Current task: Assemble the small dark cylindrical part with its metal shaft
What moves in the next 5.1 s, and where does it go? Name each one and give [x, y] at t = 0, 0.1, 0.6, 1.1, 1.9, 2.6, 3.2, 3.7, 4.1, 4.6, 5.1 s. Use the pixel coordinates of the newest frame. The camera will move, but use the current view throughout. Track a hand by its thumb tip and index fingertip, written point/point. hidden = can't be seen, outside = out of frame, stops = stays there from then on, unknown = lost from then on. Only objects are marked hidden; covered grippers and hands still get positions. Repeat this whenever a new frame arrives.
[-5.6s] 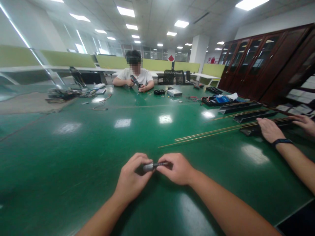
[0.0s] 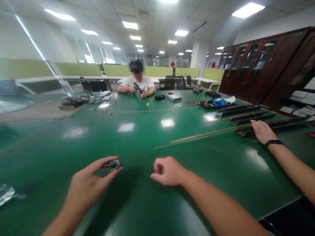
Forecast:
small dark cylindrical part with metal shaft: [113, 165] [137, 157] [150, 161] [149, 161] [151, 159] [150, 164] [149, 164] [150, 163] [150, 162] [149, 161] [148, 160]
left hand: [123, 168]/[117, 159] [141, 161]/[138, 153] [153, 164]/[152, 157] [153, 164]/[151, 156] [153, 165]/[151, 155] [152, 167]/[154, 157] [151, 166]/[152, 161] [153, 166]/[153, 159] [153, 165]/[154, 158] [152, 164]/[152, 158] [151, 163]/[151, 156]
right hand: [152, 178]/[158, 174] [156, 171]/[157, 166] [156, 160]/[154, 158] [156, 160]/[153, 158] [157, 161]/[152, 160] [156, 166]/[154, 161] [156, 166]/[154, 164] [156, 164]/[155, 164] [156, 163]/[156, 163] [157, 162]/[156, 162] [158, 159]/[158, 160]

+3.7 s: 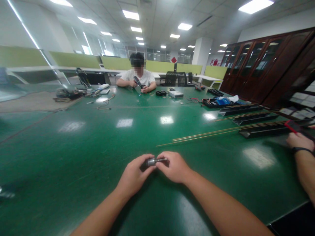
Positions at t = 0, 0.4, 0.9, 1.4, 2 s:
right hand: [158, 164]/[156, 163] [158, 162]/[157, 162] [159, 161]/[158, 161] [160, 159]/[159, 159] [162, 157]/[161, 157]

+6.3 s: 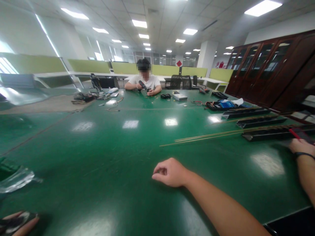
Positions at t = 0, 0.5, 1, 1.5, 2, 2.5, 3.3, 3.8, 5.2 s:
small dark cylindrical part with metal shaft: hidden [103, 171] [147, 156] [152, 162] [152, 158] stops
right hand: [153, 178]/[154, 176] [150, 173]/[156, 173] [158, 157]/[163, 158] [157, 159]/[160, 163] [155, 161]/[157, 162] [155, 166]/[157, 161] [158, 162]/[161, 154] [159, 163]/[160, 154] [160, 158]/[162, 158]

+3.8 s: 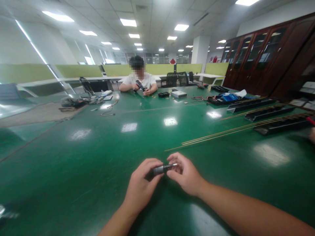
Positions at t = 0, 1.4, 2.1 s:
left hand: [161, 172]/[162, 166] [161, 172]/[160, 162] [159, 170]/[158, 160]
right hand: [168, 173]/[168, 162] [169, 167]/[170, 166] [171, 163]/[172, 164]

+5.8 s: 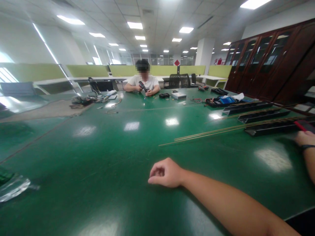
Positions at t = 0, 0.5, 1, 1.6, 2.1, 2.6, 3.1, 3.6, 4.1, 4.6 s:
small dark cylindrical part with metal shaft: hidden hidden [105, 167] [148, 156] [148, 159] [153, 164] [150, 164] [151, 158] [145, 157] [150, 160]
right hand: [148, 184]/[151, 179] [148, 184]/[150, 180] [147, 185]/[150, 180] [149, 186]/[154, 182] [150, 177]/[163, 177] [159, 169]/[163, 173] [156, 161]/[161, 175] [161, 161]/[161, 155] [160, 165]/[160, 150] [158, 164]/[157, 157]

